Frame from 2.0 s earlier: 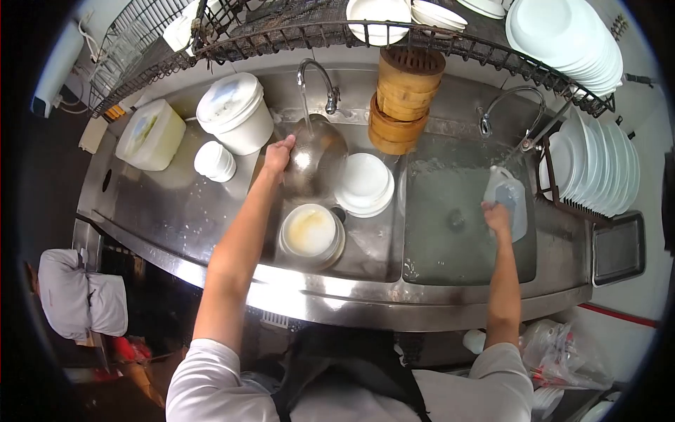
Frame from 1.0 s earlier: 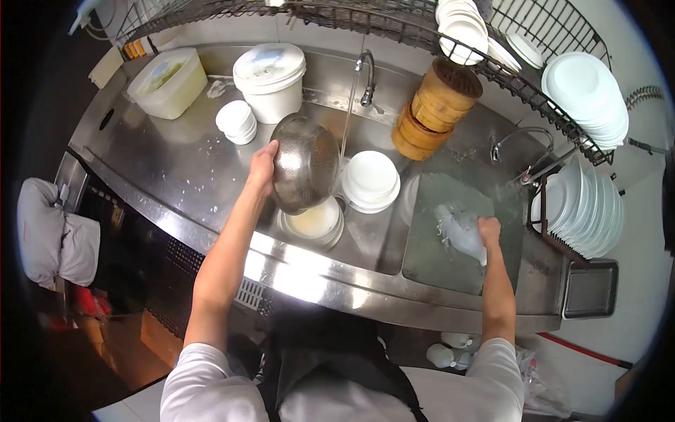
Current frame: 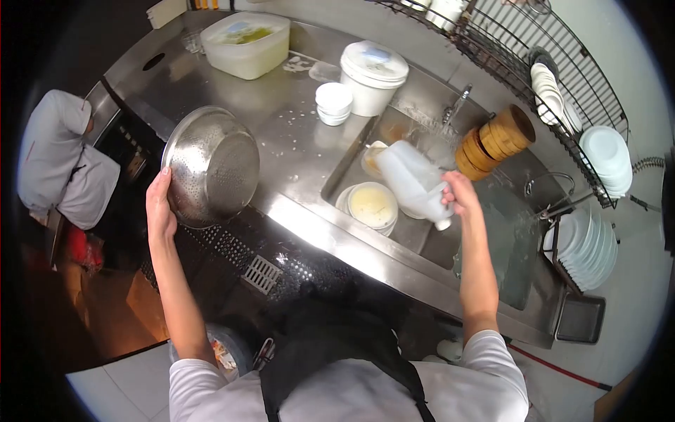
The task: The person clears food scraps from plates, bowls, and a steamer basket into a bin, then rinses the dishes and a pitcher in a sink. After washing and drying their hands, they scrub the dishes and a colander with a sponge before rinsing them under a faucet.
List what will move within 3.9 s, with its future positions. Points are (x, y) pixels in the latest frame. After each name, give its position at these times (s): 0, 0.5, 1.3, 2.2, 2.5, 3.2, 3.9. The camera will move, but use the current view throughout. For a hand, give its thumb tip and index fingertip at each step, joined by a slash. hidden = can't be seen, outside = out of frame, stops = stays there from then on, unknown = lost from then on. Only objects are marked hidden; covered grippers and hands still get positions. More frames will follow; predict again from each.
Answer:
stainless steel basin: (211, 167) (187, 183) (283, 91) (307, 66) stops
cut plastic jug scoop: (413, 184) (398, 162) (515, 226) stops
stack of small white bowls: (334, 103) (334, 103) (334, 103) (338, 108) (373, 142) (371, 194) (377, 193)
left hand: (167, 168)/(180, 164) (149, 191)/(156, 189) (280, 104)/(282, 100) (330, 108)/(335, 111) (362, 139)/(363, 131) (364, 186)/(362, 186) (385, 132)/(388, 129)
right hand: (442, 175)/(445, 177) (438, 142)/(432, 145) (469, 235)/(475, 234) (344, 109)/(360, 112) (379, 147)/(377, 147) (384, 196)/(392, 189) (410, 181)/(408, 181)

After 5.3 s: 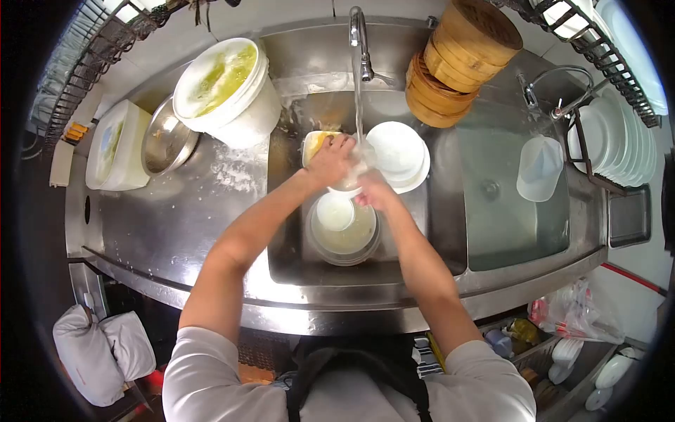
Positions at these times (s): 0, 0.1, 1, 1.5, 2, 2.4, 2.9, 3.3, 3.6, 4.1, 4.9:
small white bowl: (350, 177) (351, 169) (368, 166) (368, 173) (367, 162) (331, 167) (292, 171) (303, 171) (289, 167) (248, 185) (224, 184)
blue sponge: (345, 154) (353, 156) hidden hidden (347, 152) (313, 142) (263, 156) (251, 166) (243, 173) (231, 184) (188, 78)
left hand: (348, 165)/(358, 153) (348, 164)/(350, 148) (356, 157)/(352, 147) (360, 169)/(359, 158) (349, 161)/(343, 149) (308, 151)/(331, 154) (271, 172)/(262, 152) (308, 191)/(308, 185) (293, 189)/(291, 185) (245, 190)/(235, 178) (202, 81)/(190, 67)
right hand: (361, 178)/(355, 172) (363, 172)/(359, 159) (376, 168)/(378, 157) (379, 175)/(372, 170) (375, 163)/(375, 155) (337, 172)/(328, 172) (296, 169)/(299, 166) (316, 160)/(318, 158) (308, 165)/(308, 146) (267, 185)/(262, 160) (258, 165)/(265, 175)

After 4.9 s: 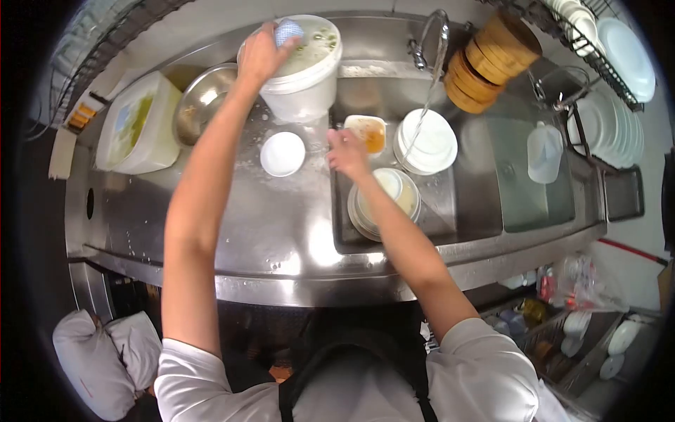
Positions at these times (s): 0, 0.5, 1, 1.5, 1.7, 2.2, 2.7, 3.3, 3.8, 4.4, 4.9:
small white bowl: hidden hidden (410, 144) (417, 145) (418, 149) (423, 134) (425, 143) (406, 157) (401, 136) (350, 143) (287, 139)
blue sponge: (287, 33) (293, 26) (300, 19) (361, 75) (378, 94) (407, 129) (411, 135) (395, 137) (380, 140) (327, 162) (253, 174)
left hand: (294, 41)/(274, 28) (292, 64)/(290, 57) (306, 14)/(292, 3) (413, 146)/(407, 141) (420, 159)/(416, 150) (412, 133)/(408, 123) (416, 140)/(411, 130) (408, 164)/(402, 160) (385, 145)/(371, 141) (321, 150)/(337, 144) (246, 168)/(263, 163)
right hand: (331, 133)/(332, 145) (399, 181)/(398, 172) (415, 149)/(411, 149) (424, 135)/(420, 138) (432, 153)/(426, 147) (432, 139)/(433, 127) (434, 151)/(428, 143) (417, 150)/(407, 155) (412, 143)/(412, 135) (353, 145)/(348, 147) (296, 139)/(301, 142)

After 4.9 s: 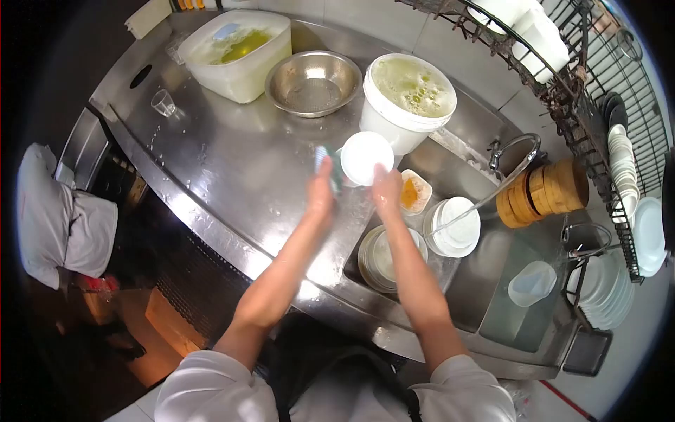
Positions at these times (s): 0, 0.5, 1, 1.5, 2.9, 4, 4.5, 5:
small white bowl: (367, 158) (348, 160) stops
small white bowl: hidden hidden (410, 238) (441, 213) (445, 234) (437, 228) (437, 230) (434, 223)
blue sponge: (326, 167) (416, 87) (412, 90) (483, 118) (438, 220) (436, 214) (433, 212) (429, 211)
left hand: (326, 157)/(338, 164) (414, 96)/(414, 77) (413, 96)/(410, 85) (487, 127)/(482, 108) (438, 226)/(437, 214) (435, 220)/(435, 207) (435, 241)/(429, 238) (435, 200)/(440, 206)
right hand: (377, 164)/(377, 168) (405, 187)/(407, 187) (425, 242)/(427, 235) (446, 222)/(443, 223) (455, 236)/(452, 230) (444, 234)/(438, 228) (448, 225)/(440, 228) (437, 228)/(429, 222)

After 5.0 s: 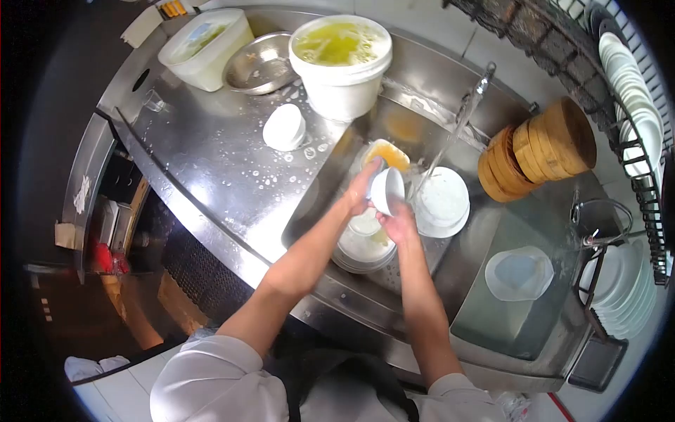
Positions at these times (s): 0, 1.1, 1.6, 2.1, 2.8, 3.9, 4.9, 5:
small white bowl: (387, 191) (281, 120) stops
small white bowl: hidden hidden hidden hidden (406, 180) (422, 204) (419, 196) (409, 209)
blue sponge: (374, 175) (302, 28) hidden hidden (342, 26) hidden (404, 184) (403, 185)
left hand: (379, 162)/(390, 170) (303, 22)/(299, 14) (353, 64)/(358, 53) (335, 54)/(337, 42) (345, 32)/(335, 16) (414, 210)/(417, 207) (407, 191)/(401, 178) (411, 192)/(416, 181)
right hand: (389, 197)/(382, 190) (293, 116)/(310, 108) (378, 221)/(387, 214) (374, 224)/(375, 220) (407, 192)/(407, 185) (426, 207)/(430, 198) (424, 207)/(427, 198) (417, 214)/(413, 207)

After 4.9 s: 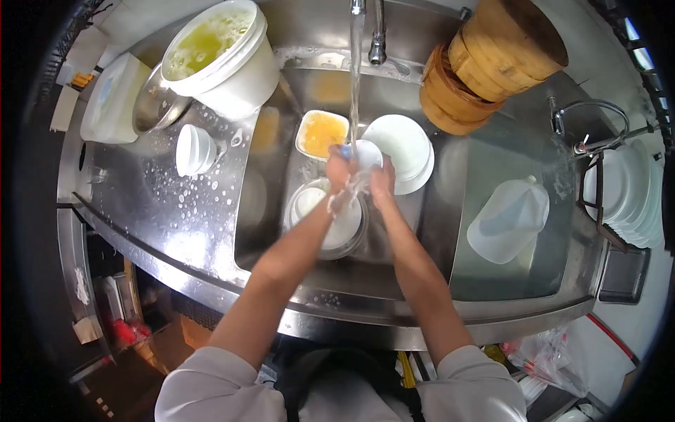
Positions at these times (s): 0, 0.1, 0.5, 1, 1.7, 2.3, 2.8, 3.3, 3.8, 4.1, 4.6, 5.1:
small white bowl: (365, 159) (360, 177) (359, 175) (352, 158) (360, 150) (358, 178) (353, 179) (346, 172) (347, 173) (355, 160) (282, 155) (184, 152)
blue sponge: (345, 152) (344, 153) (340, 155) (334, 158) (339, 157) (349, 159) (358, 160) (345, 150) (336, 143) (344, 150) (245, 147) (174, 42)
left hand: (351, 158)/(339, 147) (354, 158)/(355, 144) (352, 167)/(350, 149) (336, 161)/(330, 145) (348, 161)/(335, 147) (353, 188)/(364, 175) (347, 157)/(351, 143) (342, 156)/(343, 139) (346, 174)/(349, 170) (335, 150)/(334, 132) (244, 158)/(268, 157) (174, 48)/(167, 35)
right hand: (375, 170)/(376, 157) (369, 180)/(364, 173) (368, 179)/(363, 174) (366, 163)/(369, 152) (369, 162)/(372, 149) (370, 164)/(368, 164) (365, 181)/(362, 168) (359, 163)/(359, 156) (350, 158)/(350, 161) (363, 165)/(363, 157) (282, 172)/(276, 168) (181, 139)/(194, 122)

